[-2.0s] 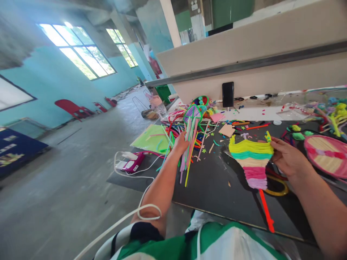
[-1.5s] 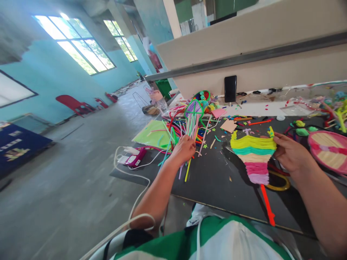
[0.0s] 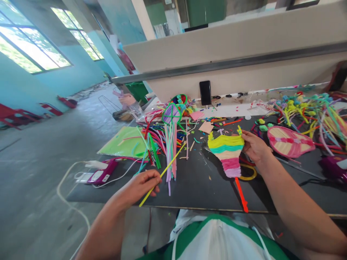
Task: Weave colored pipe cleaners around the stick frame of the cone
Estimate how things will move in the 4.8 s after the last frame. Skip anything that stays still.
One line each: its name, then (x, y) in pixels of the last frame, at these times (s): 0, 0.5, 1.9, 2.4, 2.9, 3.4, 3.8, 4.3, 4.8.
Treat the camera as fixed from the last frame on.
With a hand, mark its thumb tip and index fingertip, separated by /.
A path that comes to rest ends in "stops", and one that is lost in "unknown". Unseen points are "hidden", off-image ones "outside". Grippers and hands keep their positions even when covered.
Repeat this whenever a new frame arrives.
striped woven pipe-cleaner cone with orange handle: (228, 153) (228, 153) (228, 154) (222, 155) (222, 155) (222, 155) (225, 156) (223, 157) (221, 157)
yellow pipe cleaner: (163, 174) (175, 202) (173, 173) (177, 173) (181, 174) (230, 131) (251, 131) (257, 129) (251, 129)
left hand: (163, 180)/(159, 185) (174, 211)/(170, 213) (171, 162)/(178, 157) (172, 160)/(177, 157) (172, 159)/(178, 157) (174, 150)/(183, 141) (214, 138)/(216, 136) (214, 136)/(215, 139) (214, 137)/(214, 140)
right hand: (241, 135)/(241, 131) (240, 136)/(240, 131) (238, 138)/(239, 132) (193, 161)/(181, 155) (172, 183)/(168, 181) (254, 120)/(249, 113) (276, 116)/(270, 119) (290, 113)/(281, 114) (278, 116)/(270, 117)

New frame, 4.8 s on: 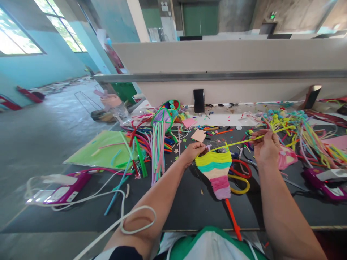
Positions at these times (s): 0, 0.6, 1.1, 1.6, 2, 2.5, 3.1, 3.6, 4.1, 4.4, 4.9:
striped woven pipe-cleaner cone with orange handle: (216, 171) (214, 174) (213, 175) (216, 177) (217, 177) (217, 176) (216, 177) (227, 174) (230, 176) (227, 173) (227, 174)
yellow pipe cleaner: (244, 142) (225, 151) (204, 152) (211, 153) (218, 154) (220, 154) (215, 151) (226, 151) stops
left hand: (207, 148)/(207, 150) (206, 153)/(206, 142) (202, 146)/(204, 140) (206, 149)/(210, 146) (213, 152)/(213, 154) (210, 150)/(211, 150) (212, 153)/(214, 157) (203, 142)/(201, 149) (225, 161)/(226, 154) (222, 159)/(225, 151) (221, 159)/(224, 152)
right hand: (270, 131)/(262, 131) (237, 140)/(233, 135) (208, 152)/(204, 150) (212, 148)/(211, 149) (217, 144)/(216, 144) (232, 140)/(226, 139) (217, 149)/(211, 148) (241, 137)/(236, 140) (248, 136)/(241, 138) (246, 137)/(240, 140) (244, 137)/(240, 140)

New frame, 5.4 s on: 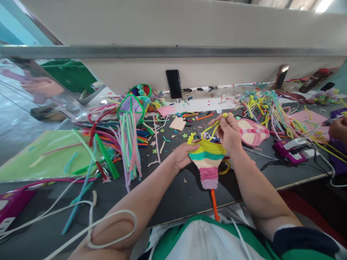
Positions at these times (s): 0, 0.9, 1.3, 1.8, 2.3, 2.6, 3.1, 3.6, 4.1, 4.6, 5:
striped woven pipe-cleaner cone with orange handle: (208, 161) (208, 162) (208, 162) (203, 154) (204, 156) (204, 157) (202, 157) (202, 158) (201, 159) stops
yellow pipe cleaner: (207, 138) (207, 139) (206, 139) (197, 133) (201, 134) (201, 135) (198, 135) (198, 134) (194, 141) (191, 140) (191, 141)
left hand: (202, 146)/(206, 139) (201, 148)/(206, 139) (202, 148)/(206, 138) (193, 141)/(197, 133) (196, 142)/(200, 135) (197, 143)/(201, 136) (192, 138)/(199, 135) (194, 140)/(196, 138) (195, 139)/(194, 139) (194, 140)/(192, 139) (193, 141)/(192, 138)
right hand: (223, 117)/(219, 120) (214, 122)/(211, 125) (216, 122)/(210, 124) (213, 128)/(212, 113) (204, 133)/(204, 136) (204, 133)/(205, 136) (203, 132)/(204, 136) (201, 134)/(201, 138) (199, 136)/(198, 138) (198, 137)/(193, 135) (198, 139)/(192, 137)

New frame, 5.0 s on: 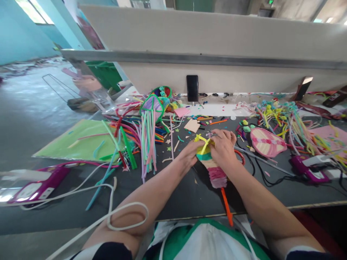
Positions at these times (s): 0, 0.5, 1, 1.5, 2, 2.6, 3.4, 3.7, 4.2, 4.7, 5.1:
striped woven pipe-cleaner cone with orange handle: (212, 162) (212, 162) (210, 166) (214, 166) (219, 167) (223, 168) (222, 167) (222, 167) (221, 169) (221, 170) (220, 157)
yellow pipe cleaner: (206, 144) (215, 135) (212, 136) (212, 141) (215, 143) (214, 144) (209, 144) (216, 144) (212, 149) (206, 153) (214, 137)
left hand: (209, 144)/(207, 141) (210, 140)/(207, 137) (207, 140)/(209, 140) (204, 142)/(205, 143) (212, 146)/(212, 148) (212, 152)/(216, 152) (212, 140)/(217, 139) (202, 145)/(201, 146) (196, 166)/(199, 163) (204, 146)/(202, 146) (219, 134)/(213, 136)
right hand: (213, 142)/(207, 139) (214, 138)/(212, 141) (210, 144)/(206, 144) (212, 140)/(212, 142) (217, 140)/(217, 142) (215, 141)/(215, 139) (214, 150)/(213, 151) (217, 142)/(220, 145) (220, 139)/(220, 141) (218, 140)/(218, 140) (234, 129)/(233, 131)

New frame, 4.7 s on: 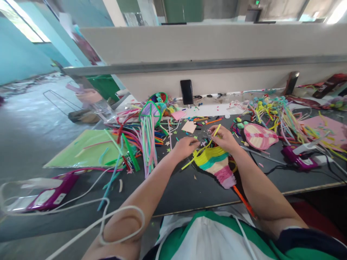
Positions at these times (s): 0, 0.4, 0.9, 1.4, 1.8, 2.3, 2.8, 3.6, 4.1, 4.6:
striped woven pipe-cleaner cone with orange handle: (216, 165) (214, 153) (210, 143) (215, 141) (214, 141) (220, 141) (219, 142) (219, 144) stops
yellow pipe cleaner: (202, 150) (207, 134) (200, 127) (211, 119) (209, 122) (216, 123) (213, 124) (214, 127) (212, 125) (212, 128)
left hand: (200, 144)/(198, 144) (211, 131)/(207, 134) (205, 121)/(204, 124) (211, 118)/(214, 119) (211, 120)/(213, 119) (219, 124)/(219, 125) (219, 126)/(218, 127) (219, 128)/(220, 131) (211, 120)/(217, 118) (218, 129)/(221, 132)
right hand: (212, 137)/(211, 137) (224, 126)/(223, 128) (220, 123)/(217, 121) (224, 119)/(221, 118) (223, 122)/(223, 116) (229, 123)/(230, 116) (229, 123)/(229, 116) (230, 122)/(235, 120) (230, 122)/(233, 116) (229, 122)/(232, 117)

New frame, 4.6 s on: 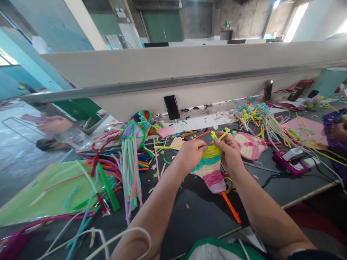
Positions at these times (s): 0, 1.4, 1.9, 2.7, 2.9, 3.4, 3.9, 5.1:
left hand: (206, 148)/(210, 150) (206, 150)/(208, 152) (206, 151)/(208, 153) (211, 145)/(213, 148) (211, 146)/(213, 147) (213, 149)/(215, 150) (212, 148)/(213, 151) (203, 148)/(204, 146)
right hand: (216, 141)/(219, 134) (213, 143)/(217, 141) (215, 142)/(216, 141) (214, 142)/(216, 142) (215, 142)/(216, 142) (214, 143)/(215, 146) unknown

